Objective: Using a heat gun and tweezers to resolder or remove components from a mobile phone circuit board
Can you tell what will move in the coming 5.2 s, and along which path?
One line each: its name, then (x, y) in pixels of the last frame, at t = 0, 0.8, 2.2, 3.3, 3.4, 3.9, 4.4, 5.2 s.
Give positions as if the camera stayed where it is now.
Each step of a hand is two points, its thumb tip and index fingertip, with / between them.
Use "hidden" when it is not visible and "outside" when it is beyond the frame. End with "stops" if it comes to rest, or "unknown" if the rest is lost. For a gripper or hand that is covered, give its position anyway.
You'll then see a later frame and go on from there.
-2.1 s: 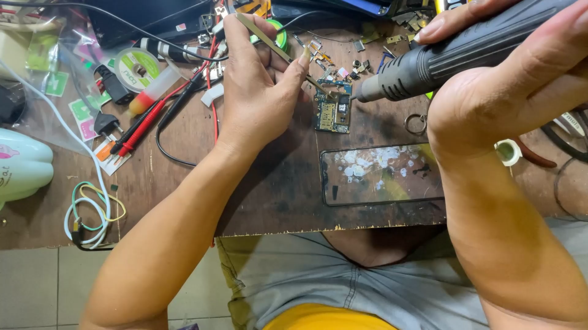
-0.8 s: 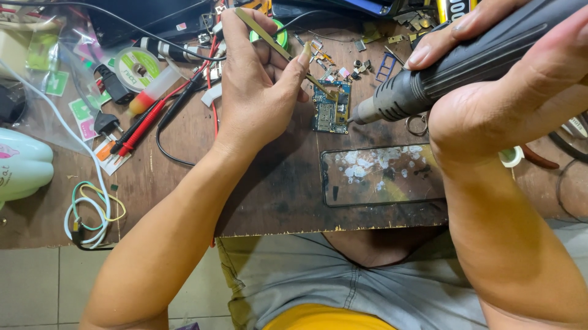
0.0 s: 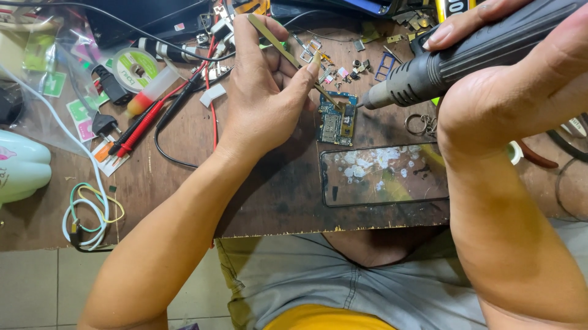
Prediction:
metal tweezers: (292, 60) (296, 56) (292, 63) (320, 74) (321, 75) (301, 58) (293, 59) (313, 65)
left hand: (315, 60)/(283, 43) (321, 61)/(288, 40) (312, 60)/(279, 43) (339, 84)/(325, 56) (340, 86)/(327, 56) (322, 65)/(297, 41) (313, 57)/(283, 43) (336, 75)/(318, 50)
right hand: (583, 13)/(489, 29) outside/(492, 32) (584, 24)/(486, 30) (587, 28)/(486, 35) (582, 25)/(483, 36) (581, 24)/(483, 32) (585, 16)/(477, 42) (578, 27)/(483, 38)

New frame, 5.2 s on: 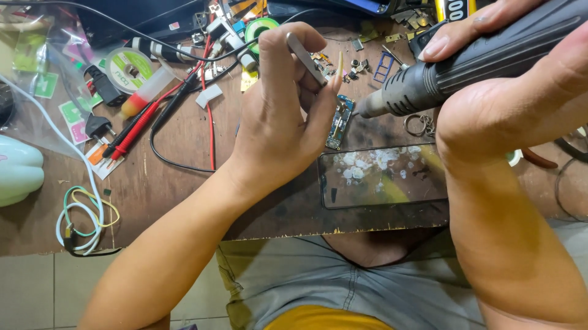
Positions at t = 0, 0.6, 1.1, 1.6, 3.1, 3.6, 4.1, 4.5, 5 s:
gray heat gun: (472, 65) (470, 66) (465, 72) (459, 77) (457, 74) (467, 65) (469, 65) (470, 62) (476, 62)
metal tweezers: (311, 66) (333, 92) (331, 90) (327, 84) (291, 55) (300, 60) (322, 84) (280, 50) (282, 58)
blue phone circuit board: (339, 123) hidden hidden hidden (324, 113) (333, 116) (323, 105) (321, 106) (324, 111)
yellow metal shield frame: (340, 121) hidden hidden hidden (332, 116) (335, 116) (331, 112) stops
left hand: (334, 76)/(316, 51) (348, 95)/(345, 73) (346, 94)/(344, 70) (342, 90)/(337, 65) (311, 57)/(279, 35) (327, 70)/(300, 43) (335, 86)/(332, 63) (307, 47)/(275, 35) (297, 52)/(255, 37)
right hand: (587, 29)/(485, 39) outside/(484, 42) (578, 35)/(480, 46) (574, 33)/(466, 56) (575, 28)/(467, 56) outside/(485, 44) outside/(485, 36) outside/(486, 33) outside/(491, 28)

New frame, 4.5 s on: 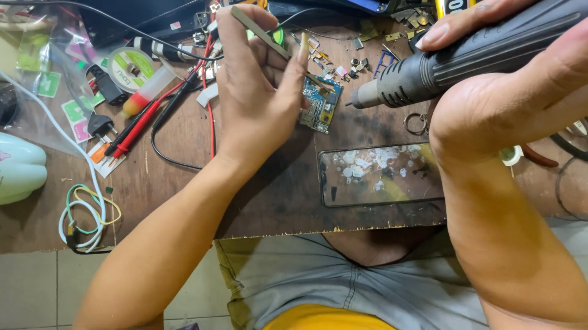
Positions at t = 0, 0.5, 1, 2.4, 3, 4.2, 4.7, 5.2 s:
metal tweezers: (279, 50) (281, 58) (281, 63) (281, 52) (284, 52) (323, 88) (279, 56) (279, 59)
left hand: (306, 46)/(274, 34) (296, 51)/(254, 36) (298, 59)/(259, 52) (305, 52)/(268, 42) (307, 56)/(270, 42) (343, 95)/(322, 74) (297, 51)/(259, 39) (298, 53)/(258, 39)
right hand: (587, 26)/(483, 31) outside/(488, 26) (585, 18)/(484, 31) outside/(490, 35) outside/(488, 35) (587, 35)/(481, 40) outside/(487, 35) outside/(477, 34)

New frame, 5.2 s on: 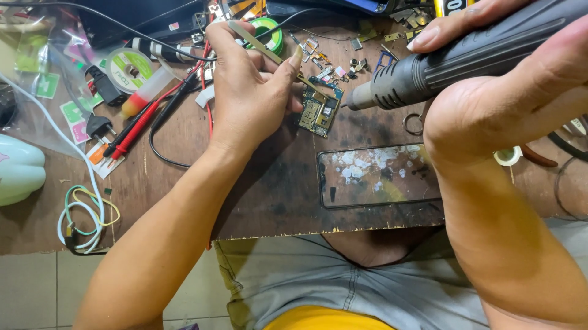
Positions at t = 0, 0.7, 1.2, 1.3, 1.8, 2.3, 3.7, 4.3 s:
gray heat gun: (462, 59) (449, 77) (451, 76) (452, 74) (451, 76) (457, 72) (481, 64) (454, 77)
metal tweezers: (277, 59) (277, 57) (281, 52) (283, 52) (282, 50) (285, 50) (283, 27) (267, 123)
yellow metal shield frame: (326, 111) (326, 110) (320, 108) (320, 108) (323, 109) (325, 110) (334, 121) (325, 127)
left hand: (296, 53)/(256, 39) (297, 53)/(257, 38) (304, 61)/(271, 28) (303, 60)/(272, 28) (306, 52)/(277, 26) (308, 61)/(286, 33) (313, 36)/outside (298, 128)/(259, 118)
right hand: (586, 25)/(475, 33) (585, 57)/(471, 58) (566, 43)/(461, 52) (572, 38)/(464, 52) (567, 36)/(461, 55) outside/(478, 48) outside/(512, 33) outside/(480, 48)

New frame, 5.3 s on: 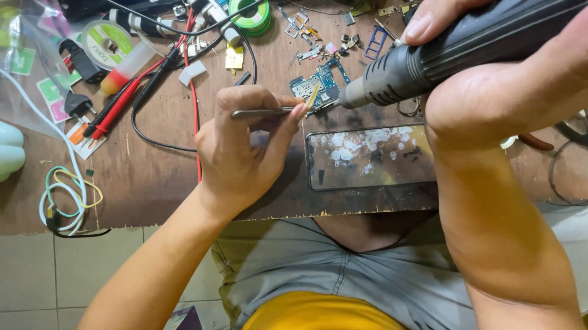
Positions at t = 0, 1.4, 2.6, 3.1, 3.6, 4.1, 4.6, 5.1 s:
gray heat gun: (459, 50) (433, 42) (458, 38) (462, 37) (465, 31) (459, 50) (441, 47) (431, 42)
metal tweezers: (274, 112) (292, 202) (231, 79) (210, 89) (218, 38) (256, 38) (255, 37) (261, 44)
blue phone circuit board: (319, 89) (331, 96) stops
yellow metal shield frame: (323, 107) (336, 131) (269, 52) (280, 43) stops
left hand: (297, 108)/(270, 104) (314, 156)/(305, 164) (240, 71)/(220, 77) (236, 76)/(213, 74) (255, 44)/(217, 29) (288, 49)/(257, 26) (287, 49)/(248, 28) (294, 58)/(255, 34)
right hand: (585, 23)/(448, 44) outside/(449, 8) outside outside/(480, 1) outside (515, 2)/(476, 6) (546, 7)/(465, 11) outside/(452, 11)

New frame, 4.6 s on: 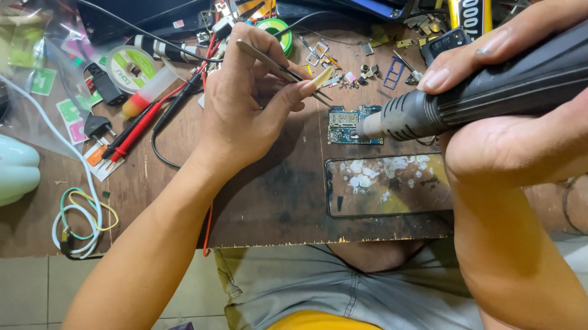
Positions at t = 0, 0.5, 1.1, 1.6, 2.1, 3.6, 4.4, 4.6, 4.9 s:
gray heat gun: (478, 98) (470, 95) (479, 93) (488, 96) (486, 95) (473, 92) (508, 75) (505, 77) (494, 77)
metal tweezers: (283, 72) (289, 78) (287, 84) (293, 114) (292, 112) (292, 115) (265, 104) (275, 127) (287, 148)
left hand: (313, 83)/(278, 65) (319, 92)/(283, 70) (314, 99)/(280, 67) (325, 125)/(293, 112) (326, 122)/(294, 109) (325, 124)/(296, 112) (296, 112)/(259, 97) (304, 125)/(266, 120) (314, 146)/(279, 143)
right hand: outside/(497, 62) (585, 79)/(485, 61) outside/(493, 60) outside/(492, 60) outside/(492, 68) outside/(480, 62) outside/(500, 53) outside/(515, 61) outside/(514, 48)

